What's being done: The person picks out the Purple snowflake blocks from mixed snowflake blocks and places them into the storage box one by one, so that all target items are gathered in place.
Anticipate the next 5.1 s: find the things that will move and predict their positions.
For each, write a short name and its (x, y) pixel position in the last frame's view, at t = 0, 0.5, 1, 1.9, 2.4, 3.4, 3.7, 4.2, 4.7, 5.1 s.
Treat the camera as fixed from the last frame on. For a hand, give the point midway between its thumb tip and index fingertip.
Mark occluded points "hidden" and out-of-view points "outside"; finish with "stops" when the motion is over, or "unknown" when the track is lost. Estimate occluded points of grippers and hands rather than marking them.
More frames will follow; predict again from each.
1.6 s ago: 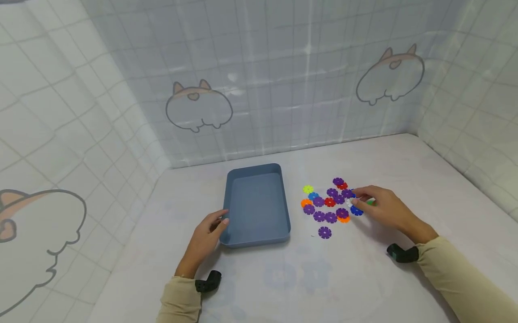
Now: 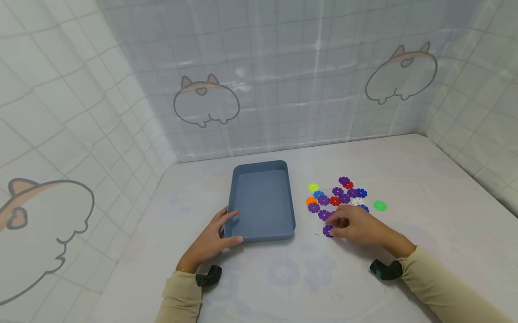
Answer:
purple snowflake block: (329, 231) (328, 231) (330, 230) (328, 223) (324, 215) (291, 199) (287, 196) (280, 195) (272, 196) (268, 199)
right hand: (323, 232) (322, 235) (324, 233) (324, 224) (318, 215) (287, 198) (282, 196) (275, 196) (266, 197) (262, 199)

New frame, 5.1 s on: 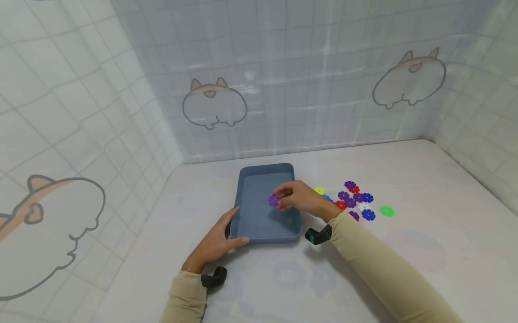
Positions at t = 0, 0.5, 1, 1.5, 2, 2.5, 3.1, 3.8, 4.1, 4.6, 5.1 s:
purple snowflake block: (274, 201) (270, 204) (265, 206) (261, 211) (260, 214) (258, 215) stops
right hand: (268, 201) (264, 203) (260, 206) (256, 212) (254, 214) stops

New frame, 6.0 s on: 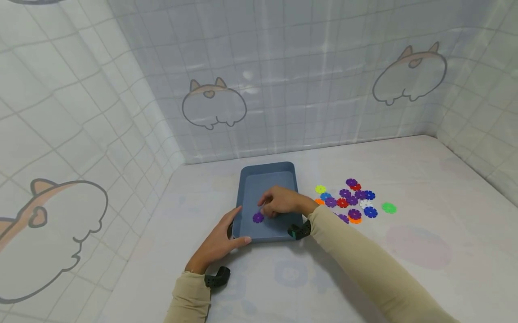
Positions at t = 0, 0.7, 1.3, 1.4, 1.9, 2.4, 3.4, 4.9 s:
right hand: (253, 211) (261, 205) (275, 205) (277, 204) (292, 201) (308, 199) (333, 199) (348, 211)

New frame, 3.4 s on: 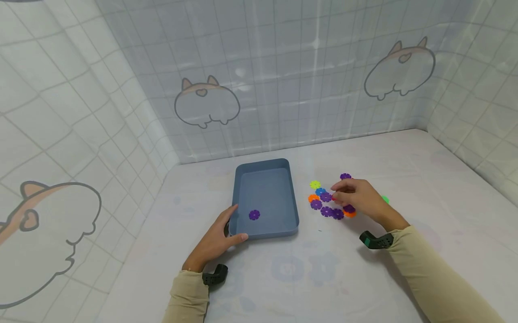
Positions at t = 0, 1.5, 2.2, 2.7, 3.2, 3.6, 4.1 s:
right hand: (328, 194) (343, 205) (342, 209) (341, 207) (341, 205) stops

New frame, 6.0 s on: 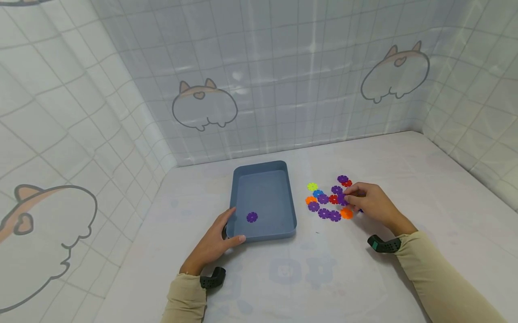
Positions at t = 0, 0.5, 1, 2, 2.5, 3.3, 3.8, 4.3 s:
purple snowflake block: (342, 199) (341, 197) (340, 197) (332, 197) (325, 199) (309, 199) (297, 196) (289, 192)
right hand: (339, 199) (337, 197) (336, 198) (328, 198) (320, 202) (303, 201) (292, 196) (283, 191)

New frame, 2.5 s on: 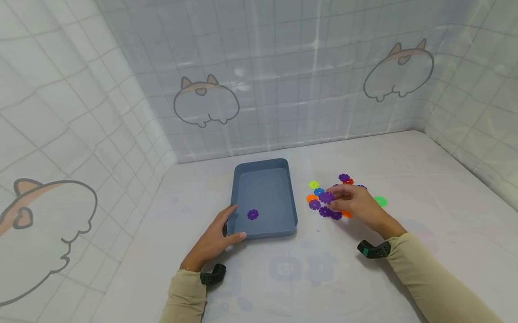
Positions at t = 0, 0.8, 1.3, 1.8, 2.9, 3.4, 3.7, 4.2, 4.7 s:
purple snowflake block: (326, 197) (310, 197) (298, 194) (290, 190) (275, 191) (267, 197) (265, 198) (261, 199) (259, 200)
right hand: (322, 200) (305, 199) (293, 194) (285, 189) (268, 191) (260, 197) (258, 199) (254, 200) (252, 201)

